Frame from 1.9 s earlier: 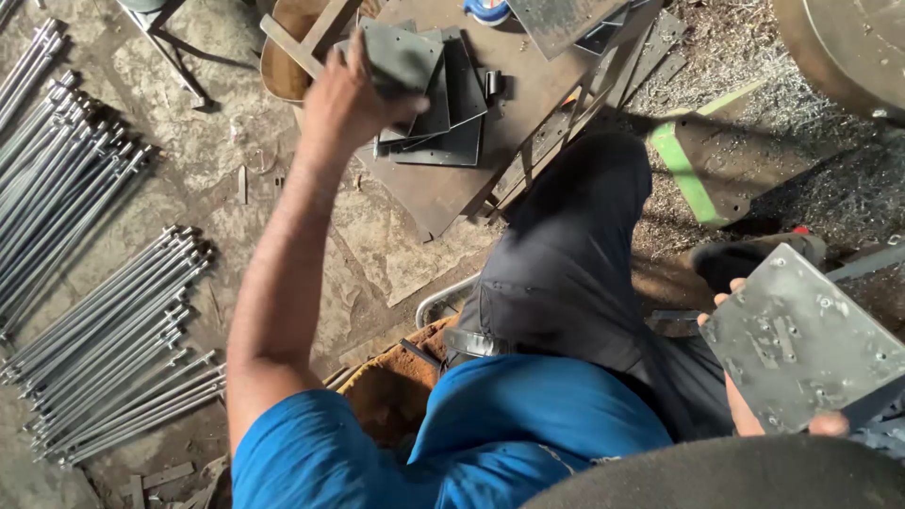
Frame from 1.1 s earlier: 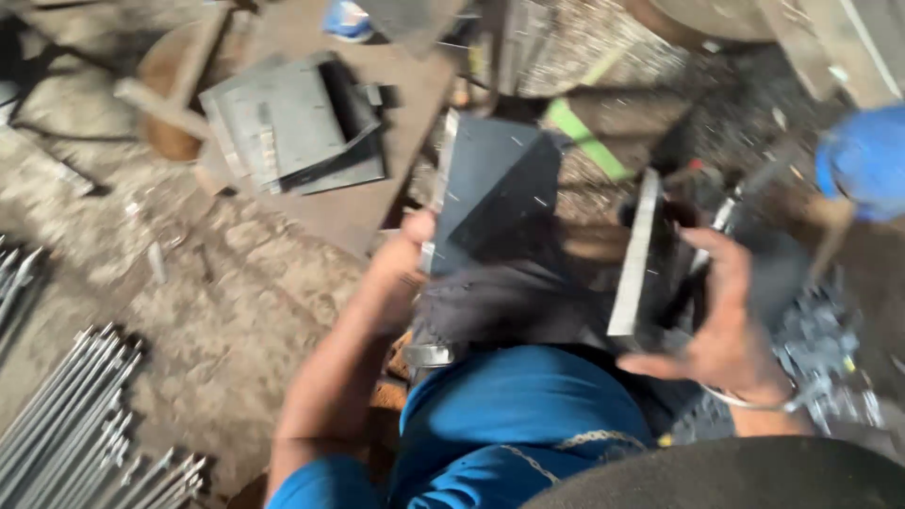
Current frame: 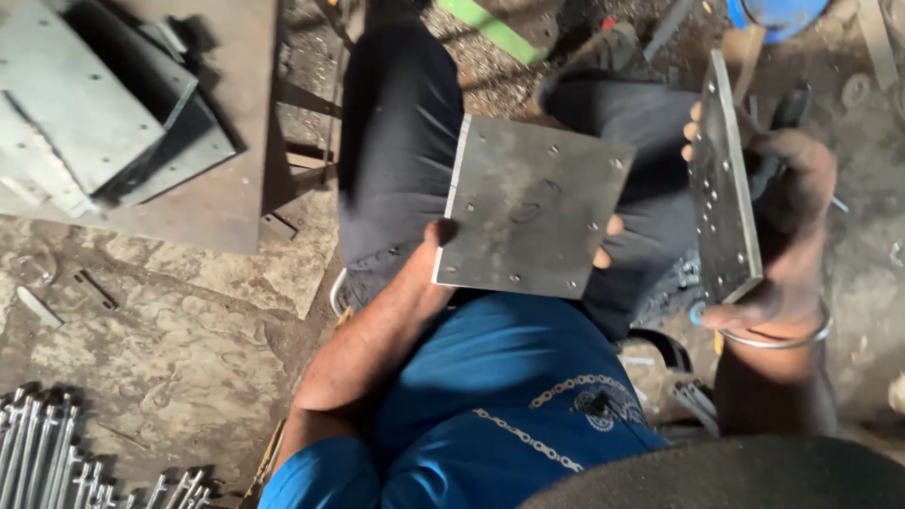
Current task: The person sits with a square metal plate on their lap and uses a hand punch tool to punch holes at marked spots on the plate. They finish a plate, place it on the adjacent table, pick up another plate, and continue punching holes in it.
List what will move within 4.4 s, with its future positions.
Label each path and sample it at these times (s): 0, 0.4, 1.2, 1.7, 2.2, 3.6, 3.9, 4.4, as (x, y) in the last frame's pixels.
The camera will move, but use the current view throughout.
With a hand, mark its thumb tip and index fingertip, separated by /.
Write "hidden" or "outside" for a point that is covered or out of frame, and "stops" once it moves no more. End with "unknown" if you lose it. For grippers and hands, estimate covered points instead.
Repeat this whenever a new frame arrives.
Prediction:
square metal template plate with drilled holes: (723, 184) (725, 179) (776, 185) (604, 202) (560, 204) (547, 243) (552, 234) (540, 244)
square steel plate with edge holes: (530, 208) (525, 196) (517, 192) (531, 176) (550, 201) (533, 240) (538, 232) (526, 242)
black and silver marker-like punch tool: (778, 139) (775, 138) (708, 176) (676, 194) (602, 180) (603, 215) (609, 211) (594, 216)
left hand: (435, 225)/(586, 161) (424, 215)/(580, 146) (492, 176)/(500, 152) (485, 150)/(523, 160) (528, 185)/(556, 178) (507, 244)/(579, 194) (501, 248)/(570, 186) (508, 249)/(574, 192)
right hand: (694, 311)/(767, 133) (696, 309)/(747, 134) (781, 247)/(789, 112) (579, 289)/(655, 172) (556, 281)/(578, 170) (541, 301)/(571, 212) (545, 303)/(584, 205) (543, 315)/(566, 211)

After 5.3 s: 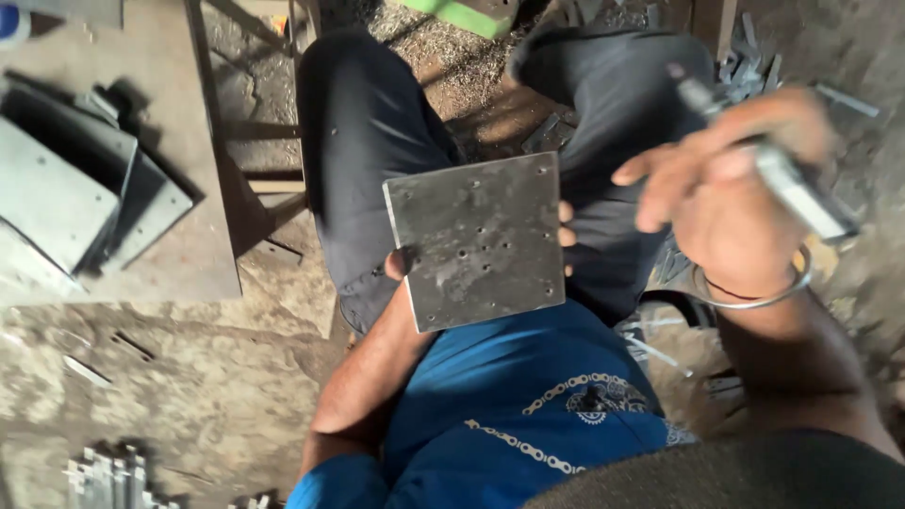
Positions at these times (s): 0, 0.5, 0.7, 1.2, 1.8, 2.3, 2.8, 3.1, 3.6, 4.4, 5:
square metal template plate with drilled holes: (478, 240) (498, 237) (500, 233) (507, 238) (505, 268) (502, 245) (520, 251) (523, 252) (521, 248) (518, 245) (515, 243)
black and silver marker-like punch tool: (764, 153) (561, 194) (557, 193) (583, 205) (734, 261) (680, 272) (608, 271) (604, 274) (602, 280) (617, 270) (604, 266)
left hand: (402, 262)/(549, 181) (406, 258)/(516, 199) (417, 257)/(516, 204) (433, 258)/(520, 207) (477, 210)/(570, 211) (453, 225)/(533, 216) (435, 273)/(520, 238) (445, 277)/(529, 236) (442, 273)/(530, 227) (442, 269)/(537, 222) (433, 270)/(530, 229)
right hand: (742, 154)/(736, 121) (544, 319)/(526, 191) (542, 312)/(521, 188) (564, 315)/(550, 186) (715, 292)/(685, 239) (604, 274)/(607, 238) (542, 269)/(548, 238) (533, 264)/(547, 238) (536, 285)/(548, 254) (539, 277)/(556, 248) (538, 265)/(551, 239)

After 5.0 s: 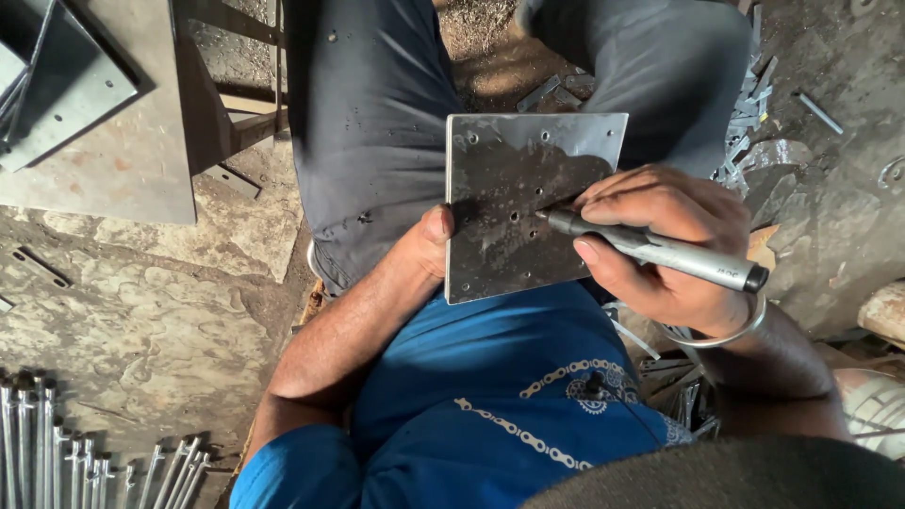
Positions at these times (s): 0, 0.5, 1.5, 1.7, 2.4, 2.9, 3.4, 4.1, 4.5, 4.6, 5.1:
square metal template plate with drilled holes: (532, 208) (528, 205) (525, 205) (524, 208) (535, 207) (520, 238) (516, 219) (782, 145) (759, 145) (743, 149) (737, 138)
square steel plate with edge holes: hidden hidden hidden hidden hidden hidden (503, 218) (475, 178) outside outside outside
black and silver marker-like punch tool: (655, 247) (646, 237) (661, 247) (670, 242) (627, 291) (741, 283) (579, 194) hidden hidden hidden hidden
left hand: (439, 226)/(545, 194) (442, 222)/(549, 196) (444, 223)/(541, 184) (443, 223)/(540, 186) (453, 239)/(558, 176) (417, 243)/(574, 184) (461, 238)/(549, 162) (333, 211)/(532, 107) outside outside outside
right hand: (574, 236)/(598, 208) (565, 233)/(598, 212) (580, 228)/(612, 205) (582, 237)/(618, 206) (549, 272)/(586, 243) (680, 295)/(684, 255) (514, 304)/(556, 178) (830, 114)/(752, 76) (754, 255)/(741, 73) (743, 255)/(731, 65) (757, 229)/(722, 56)

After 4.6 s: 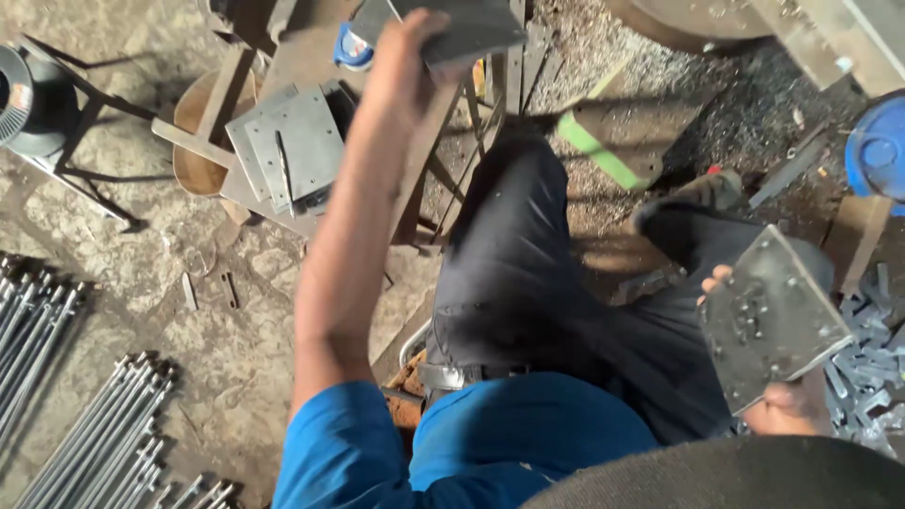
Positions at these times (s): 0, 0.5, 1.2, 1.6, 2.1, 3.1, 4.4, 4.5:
square metal template plate with drilled holes: (772, 320) (769, 313) (745, 304) (754, 305) (723, 284) (615, 294) (664, 293) (654, 282)
square steel plate with edge holes: (460, 17) outside stops
square steel plate with edge holes: (294, 144) (294, 144) (311, 147) (310, 146) (441, 199) (590, 285) (642, 287) (630, 279)
black and silver marker-like punch tool: hidden hidden hidden hidden hidden (647, 277) (715, 290) (694, 267)
left hand: (439, 19)/(446, 16) (340, 9)/outside (351, 201)/(321, 101) (347, 199)/(317, 93) (430, 207)/(437, 126) (588, 252)/(648, 286) (630, 281)/(659, 323) (626, 281)/(652, 321)
right hand: (765, 393)/(769, 266) (778, 376)/(763, 260) (748, 369)/(739, 252) (758, 364)/(740, 266) (706, 366)/(722, 254) (588, 344)/(630, 256) (687, 293)/(669, 284) (671, 283)/(667, 269)

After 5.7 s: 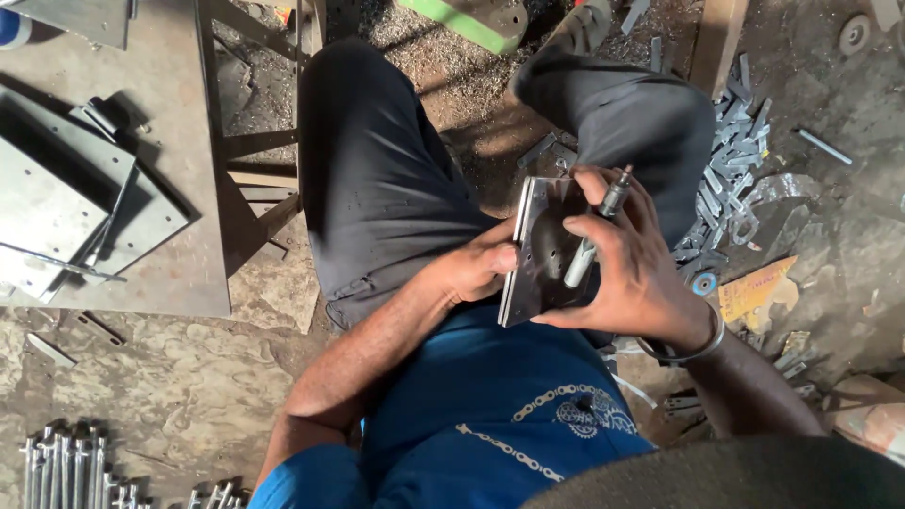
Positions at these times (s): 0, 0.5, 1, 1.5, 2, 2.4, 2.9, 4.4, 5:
square metal template plate with drilled holes: (547, 252) (535, 262) (512, 242) (508, 247) (510, 231) (508, 248) (517, 262) (525, 263) (528, 260)
black and silver marker-like punch tool: (598, 228) (577, 237) (597, 219) (587, 216) (584, 208) (704, 317) (622, 297) (611, 292) (595, 302)
left hand: (511, 254)/(566, 210) (498, 268)/(565, 219) (462, 247)/(542, 231) (442, 245)/(539, 221) (444, 229)/(538, 211) (432, 253)/(565, 210) (438, 262)/(550, 231) (452, 272)/(545, 249) (454, 269)/(542, 253)
right hand: (539, 313)/(575, 218) (528, 318)/(551, 230) (539, 338)/(570, 212) (533, 308)/(556, 214) (535, 305)/(555, 204) (638, 298)/(634, 245) (560, 295)/(568, 269) (540, 275)/(573, 255) (528, 293)/(546, 268)

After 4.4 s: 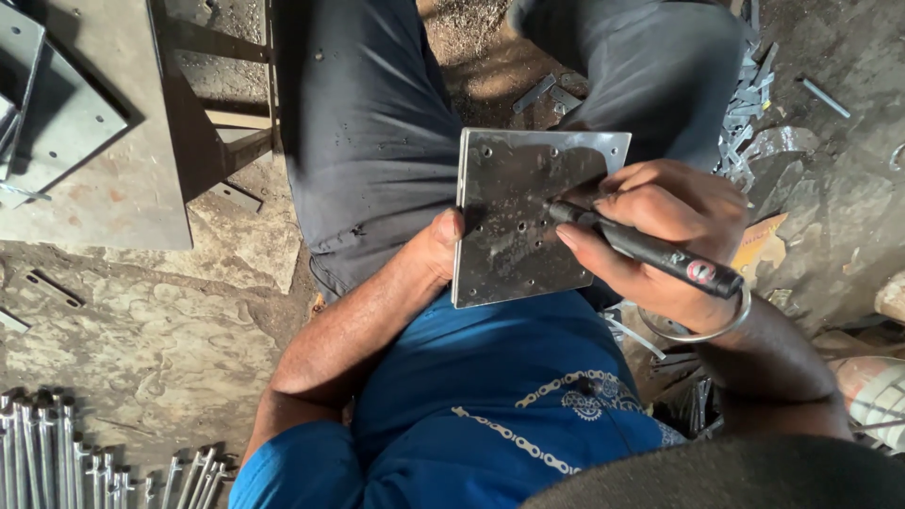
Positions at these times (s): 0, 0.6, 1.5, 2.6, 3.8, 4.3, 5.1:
square metal template plate with drilled holes: (537, 216) (541, 213) (525, 214) (533, 205) (789, 143) (758, 165) (760, 172)
square steel plate with edge holes: hidden hidden hidden hidden (501, 195) (494, 168) (494, 147)
black and silver marker-like punch tool: (646, 247) (628, 258) (670, 247) (615, 283) hidden hidden hidden
left hand: (457, 224)/(557, 202) (458, 221)/(554, 207) (453, 215)/(561, 191) (447, 216)/(552, 198) (380, 181)/(553, 148) (382, 151)/(552, 128) (442, 124)/(548, 11)
right hand: (561, 227)/(604, 203) (549, 247)/(573, 218) (595, 231)/(615, 208) (547, 257)/(575, 233) (804, 215)/(763, 48) (761, 280)/(720, 107) (770, 268)/(745, 91)

